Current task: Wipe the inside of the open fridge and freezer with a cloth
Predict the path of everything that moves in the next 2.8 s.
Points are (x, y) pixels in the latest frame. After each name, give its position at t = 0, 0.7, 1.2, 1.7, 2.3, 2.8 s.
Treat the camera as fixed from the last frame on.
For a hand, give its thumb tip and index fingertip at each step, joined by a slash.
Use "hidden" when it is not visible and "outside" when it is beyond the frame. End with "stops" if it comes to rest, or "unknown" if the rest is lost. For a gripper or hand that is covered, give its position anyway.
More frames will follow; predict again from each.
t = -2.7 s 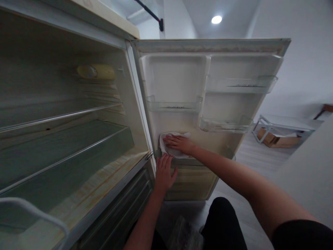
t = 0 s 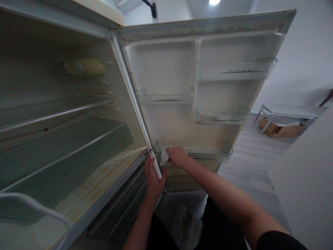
white cleaning cloth: (161, 159) (167, 162) (155, 152) (183, 157) (188, 157) (228, 149)
left hand: (165, 169)/(154, 158) (157, 160)/(153, 149) (150, 164)/(146, 152) (166, 161)/(162, 149) (170, 158)/(164, 151) (172, 157)/(166, 150)

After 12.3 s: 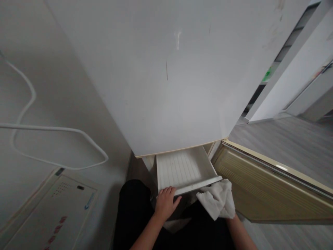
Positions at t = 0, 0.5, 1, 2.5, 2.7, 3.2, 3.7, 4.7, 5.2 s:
white cleaning cloth: (217, 199) (185, 179) (164, 167) (190, 169) (191, 168) (175, 173) (168, 172) (187, 172) (184, 173)

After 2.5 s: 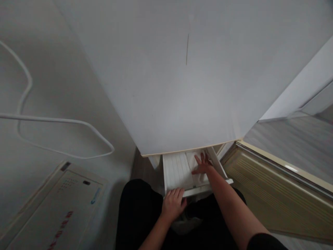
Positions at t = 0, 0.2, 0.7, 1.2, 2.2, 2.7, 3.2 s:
white cleaning cloth: (198, 169) (198, 168) (182, 172) (175, 171) (194, 171) (191, 173) (176, 171)
right hand: (191, 175)/(195, 156) (194, 181)/(198, 158) (185, 176)/(182, 159) (170, 186)/(168, 164) (195, 184)/(199, 159) (180, 176)/(192, 158) (178, 186)/(172, 163)

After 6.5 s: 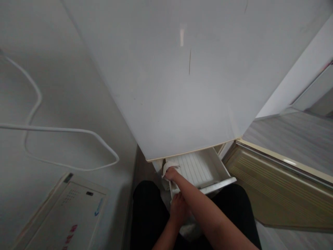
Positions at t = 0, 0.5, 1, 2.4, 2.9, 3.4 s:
white cleaning cloth: (169, 169) (172, 189) (213, 177) (207, 164) (212, 165) (218, 165)
left hand: (188, 201)/(192, 197) (188, 213)/(193, 207) (181, 197)/(183, 194) (180, 194)/(176, 186) stops
right hand: (163, 177)/(165, 176) (175, 198)/(176, 198) (217, 181)/(212, 176) (217, 159)/(212, 149) unknown

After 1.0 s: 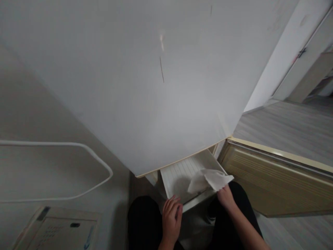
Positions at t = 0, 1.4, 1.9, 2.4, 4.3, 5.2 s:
white cleaning cloth: (210, 181) (203, 166) (209, 166) (215, 166) (168, 205) (182, 202)
left hand: (181, 208)/(183, 205) (179, 206)/(174, 197) (180, 205)/(179, 200) (179, 207)/(176, 199) (159, 201)/(166, 201) (180, 211)/(181, 209)
right hand: (215, 184)/(209, 179) (213, 160)/(207, 150) unknown

